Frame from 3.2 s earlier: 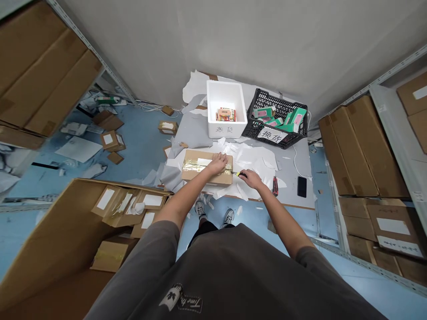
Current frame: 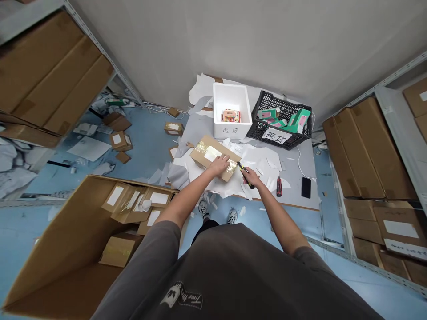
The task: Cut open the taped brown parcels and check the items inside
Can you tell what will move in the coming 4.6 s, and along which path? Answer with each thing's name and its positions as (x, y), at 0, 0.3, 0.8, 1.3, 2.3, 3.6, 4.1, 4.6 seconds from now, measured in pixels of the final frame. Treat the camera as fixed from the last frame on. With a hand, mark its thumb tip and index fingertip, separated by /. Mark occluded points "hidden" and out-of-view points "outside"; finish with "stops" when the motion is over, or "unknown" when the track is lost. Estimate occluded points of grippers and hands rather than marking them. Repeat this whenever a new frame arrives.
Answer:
taped brown cardboard parcel: (214, 158) (214, 159) (211, 162) (212, 161) (211, 163) (213, 165) (214, 164) (203, 163)
left hand: (219, 177)/(229, 166) (220, 179)/(230, 164) (224, 183)/(230, 164) (228, 168)/(232, 155) (227, 165)/(229, 159) (207, 165)/(205, 150) (207, 163)/(199, 155) (200, 165)/(191, 169)
right hand: (239, 169)/(243, 173) (236, 172)/(243, 175) (239, 177)/(245, 179) (242, 172)/(245, 173) (241, 171)/(241, 169) (253, 170)/(251, 172) (228, 166)/(236, 163) unknown

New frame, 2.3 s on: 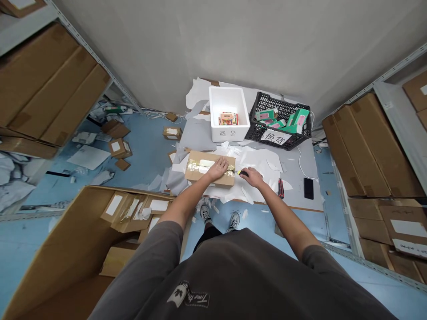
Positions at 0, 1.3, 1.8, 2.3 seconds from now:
taped brown cardboard parcel: (210, 168) (212, 170) (213, 169) (202, 169)
yellow and black utility knife: (244, 173) (250, 180) stops
left hand: (226, 169)/(229, 163) (206, 170)/(203, 155) (206, 168)/(198, 161) (198, 172)/(190, 176)
right hand: (241, 175)/(241, 173) (253, 173)/(252, 175) (227, 171)/(236, 167) unknown

